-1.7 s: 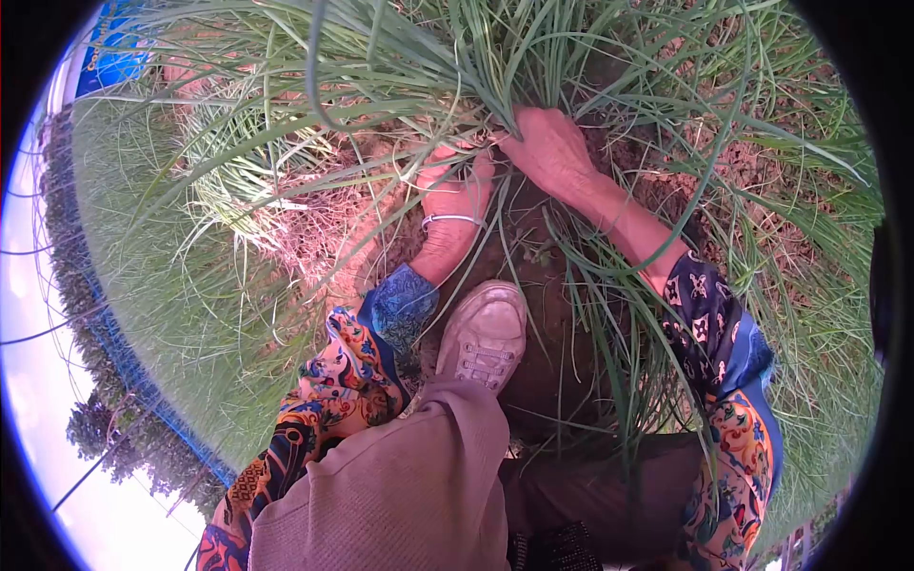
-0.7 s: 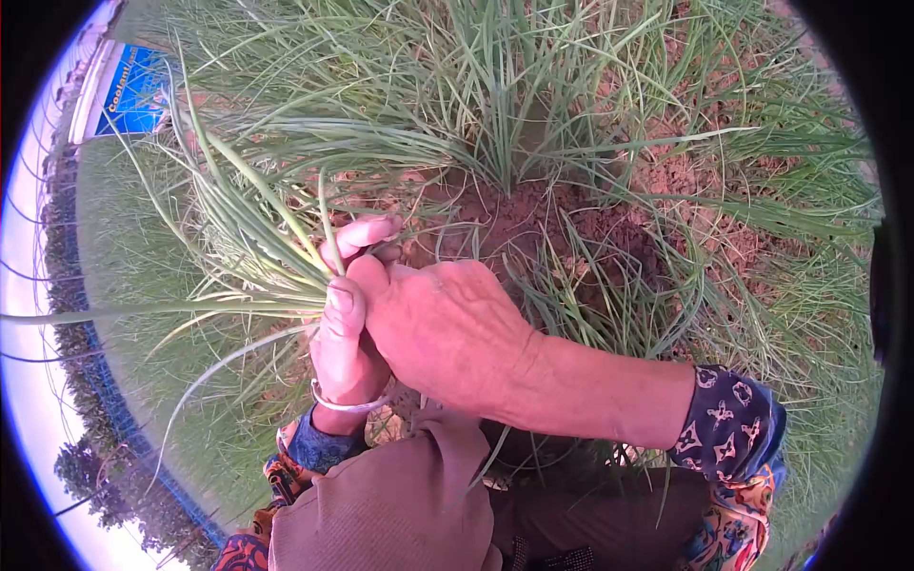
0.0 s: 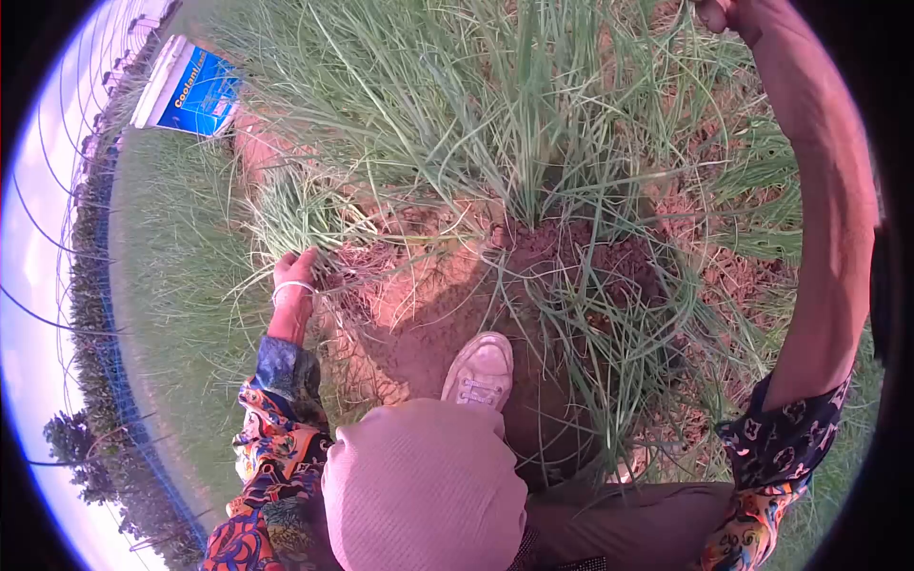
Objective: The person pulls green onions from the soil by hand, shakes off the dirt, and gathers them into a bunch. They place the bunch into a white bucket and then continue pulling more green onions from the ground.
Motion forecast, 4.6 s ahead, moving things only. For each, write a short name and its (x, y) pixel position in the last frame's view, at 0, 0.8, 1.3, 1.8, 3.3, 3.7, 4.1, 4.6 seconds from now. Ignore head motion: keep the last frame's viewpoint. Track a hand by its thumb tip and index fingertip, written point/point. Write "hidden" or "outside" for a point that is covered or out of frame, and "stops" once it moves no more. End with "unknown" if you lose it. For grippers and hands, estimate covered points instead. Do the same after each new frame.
bunch of green onions: (297, 231) (366, 337) hidden hidden hidden hidden hidden hidden
left hand: (301, 247)/(293, 251) (364, 421)/(347, 398) (455, 275)/(450, 277) (577, 302)/(585, 296) (600, 391)/(613, 383) (587, 380)/(613, 375) (585, 353)/(635, 310) (484, 252)/(531, 229)

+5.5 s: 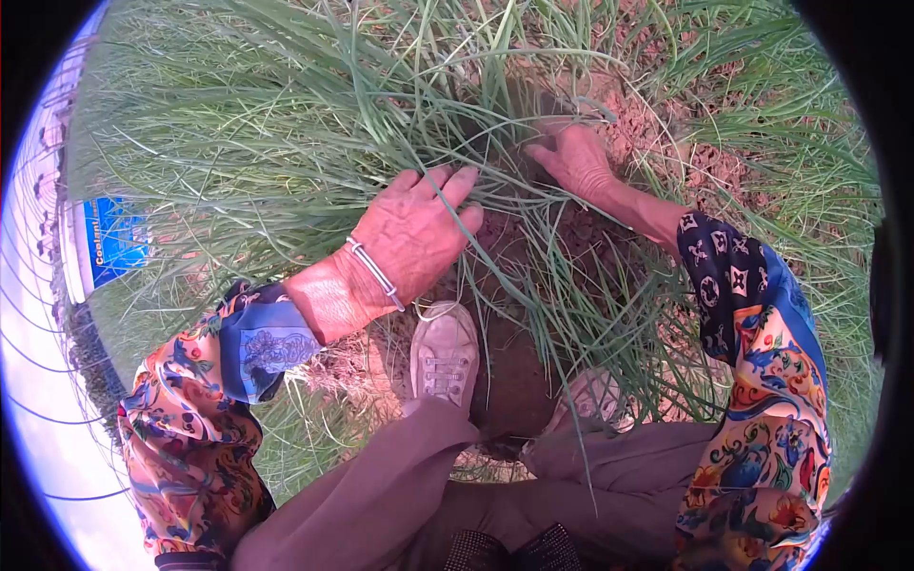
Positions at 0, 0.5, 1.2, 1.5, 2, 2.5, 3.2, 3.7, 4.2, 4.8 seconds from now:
left hand: (443, 244)/(471, 206) (425, 262)/(450, 222) (428, 275)/(447, 237) (429, 292)/(448, 265) (433, 298)/(450, 272) (442, 311)/(459, 290) (424, 237)/(439, 212) (438, 311)/(451, 291) (431, 341)/(453, 312) (432, 347)/(454, 316)
right hand: (535, 149)/(538, 136) (544, 137)/(542, 133) (535, 143)/(540, 133) (537, 187)/(525, 176) (552, 167)/(549, 163) (523, 209)/(514, 205) (516, 165)/(510, 150) (499, 155)/(493, 145) (508, 187)/(499, 172) (474, 191)/(472, 178)

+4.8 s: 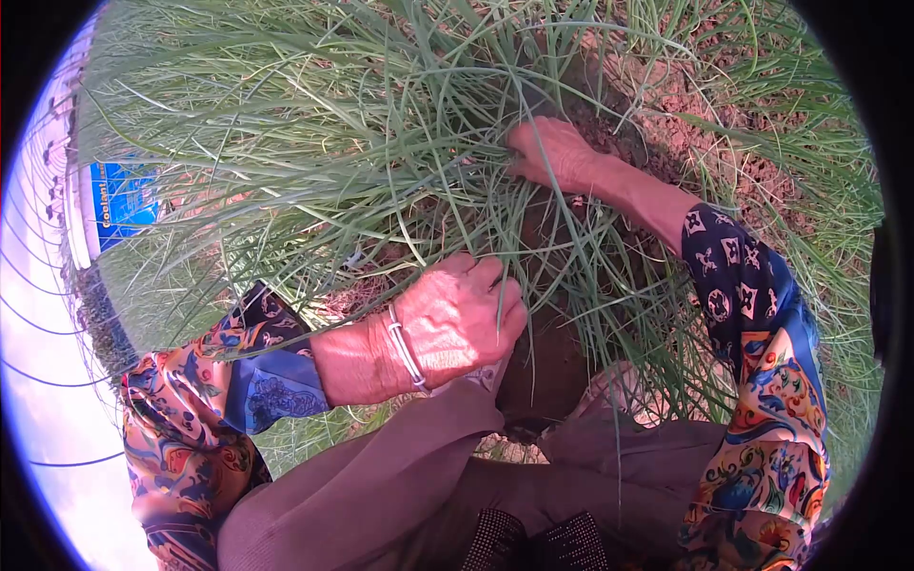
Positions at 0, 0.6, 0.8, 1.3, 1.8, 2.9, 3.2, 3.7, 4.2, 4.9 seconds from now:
bunch of green onions: (496, 136) (496, 136) (496, 136) (532, 163) (507, 166) (481, 159) (505, 156) (641, 28) (318, 168) (290, 303)
left hand: (477, 334)/(503, 303) (478, 343)/(497, 315) (474, 344)/(493, 317) (463, 287)/(502, 242) (477, 298)/(496, 270) (459, 339)/(489, 300) (466, 336)/(494, 302) (494, 416)/(513, 375) (320, 75)/(412, 69) (233, 302)/(243, 301)
right hand: (523, 168)/(522, 153) (537, 176)/(521, 165) (527, 166)/(524, 154) (536, 199)/(546, 183) (528, 190)/(532, 171) (520, 197)/(501, 180) (515, 190)/(506, 175) (568, 147)/(577, 148) (411, 241)/(450, 214) (561, 158)/(544, 154)

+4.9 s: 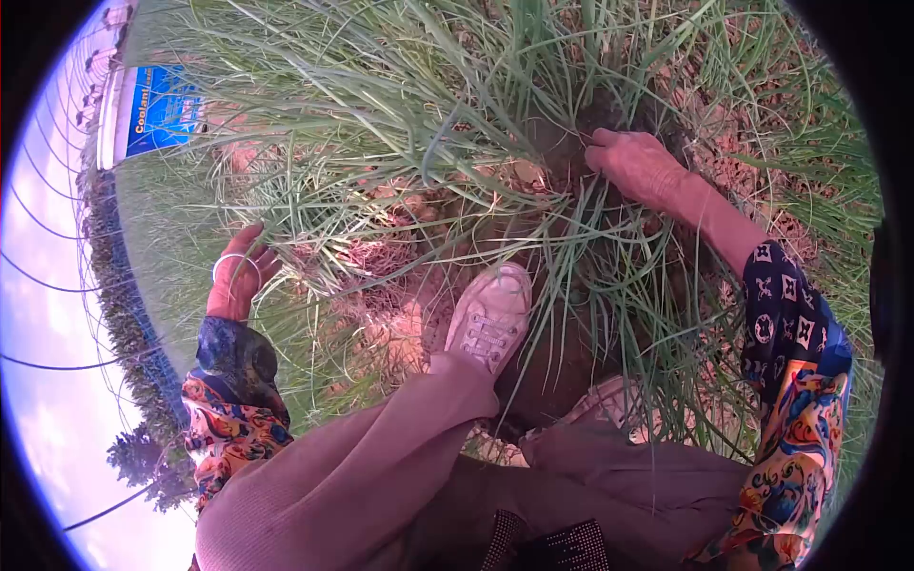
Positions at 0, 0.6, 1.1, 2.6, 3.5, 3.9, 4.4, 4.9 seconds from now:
single green onion: hidden outside (588, 76) (511, 65) (503, 76) stops
left hand: (249, 230)/(259, 232) (393, 288)/(391, 231) (604, 136)/(624, 158) (525, 139)/(535, 169) (516, 153)/(524, 173) stops
right hand: (619, 168)/(603, 160) (670, 51)/(675, 60) (656, 201)/(652, 199) (763, 156)/(760, 156) (762, 169)/(767, 183) (756, 161)/(763, 152) (777, 165)/(784, 163) (741, 131)/(742, 129)

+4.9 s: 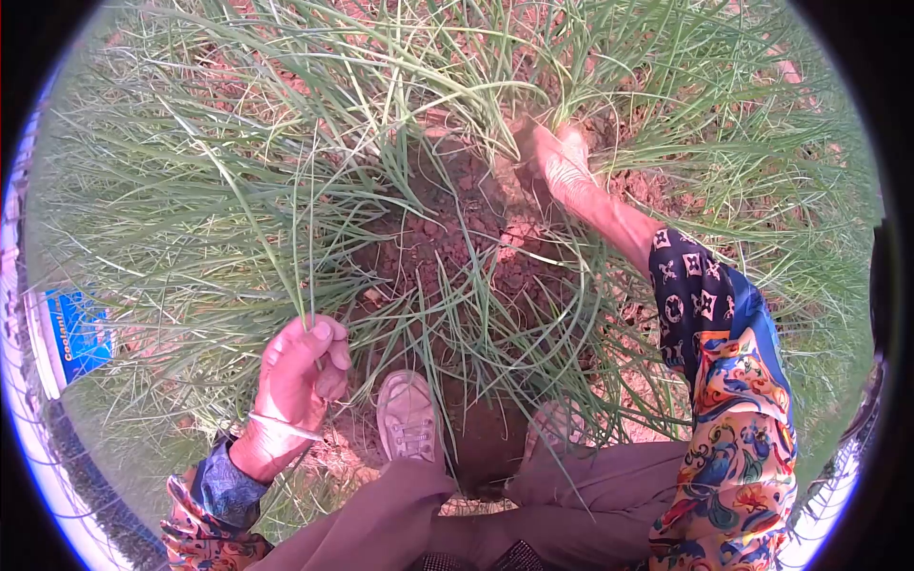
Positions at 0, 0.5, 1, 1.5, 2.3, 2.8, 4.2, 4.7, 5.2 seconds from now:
single green onion: (283, 271) (276, 299) (283, 282) (279, 291) (287, 285) (284, 293) hidden hidden hidden
bunch of green onions: (561, 103) (561, 103) (503, 122) (507, 105) (513, 103) (512, 84) (108, 500) (197, 416) hidden
left hand: (318, 324)/(334, 334) (314, 355)/(328, 365) (321, 335)/(337, 342) (320, 344)/(332, 349) (324, 336)/(337, 342) (320, 350)/(335, 356) (100, 494)/(105, 474) (228, 434)/(218, 424) (356, 335)/(331, 309)
right hand: (536, 130)/(538, 126) (533, 98)/(553, 105) (498, 160)/(501, 150) (500, 128)/(506, 110) (497, 128)/(494, 122) (496, 110)/(509, 107) (220, 295)/(226, 268) (380, 283)/(385, 282) (395, 311)/(381, 304)

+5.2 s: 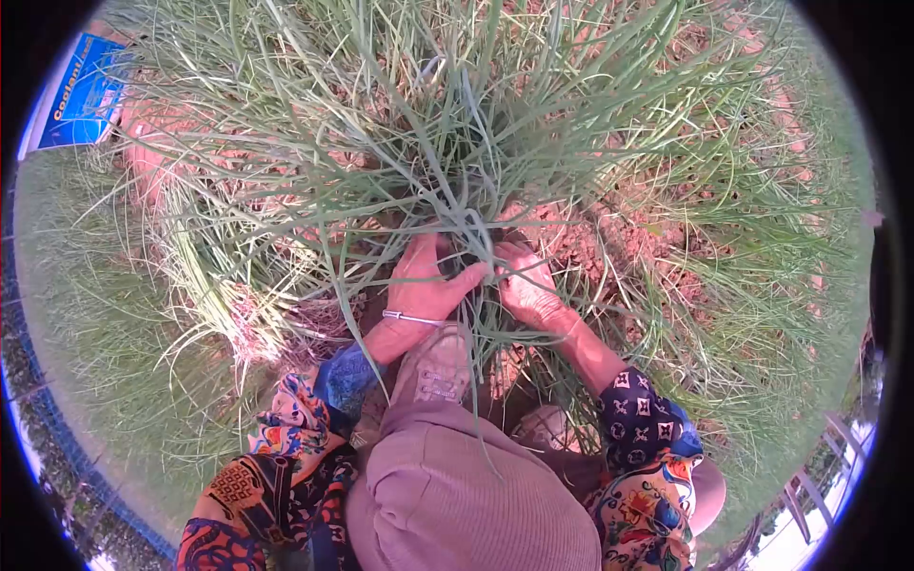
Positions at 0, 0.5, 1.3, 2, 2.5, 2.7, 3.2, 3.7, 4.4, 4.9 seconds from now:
small bunch of green onions: hidden hidden (505, 192) (506, 176) (495, 182) (493, 182) (498, 177) (522, 171) (139, 389) (205, 282)
left hand: (472, 270)/(449, 232) (465, 243)/(448, 226) (443, 244)/(432, 226) (453, 243)/(449, 230) (450, 250)/(447, 231) (451, 250)/(446, 230) (455, 246)/(451, 235) (448, 253)/(444, 239) (110, 343)/(149, 341) (192, 288)/(175, 279)
right hand: (496, 267)/(487, 254) (486, 230)/(493, 225) (492, 238)/(494, 230) (488, 215)/(494, 203) (474, 226)/(468, 210) (467, 219)/(468, 207) (462, 203)/(473, 189) (494, 191)/(496, 192) (414, 289)/(416, 255) (457, 212)/(448, 209)

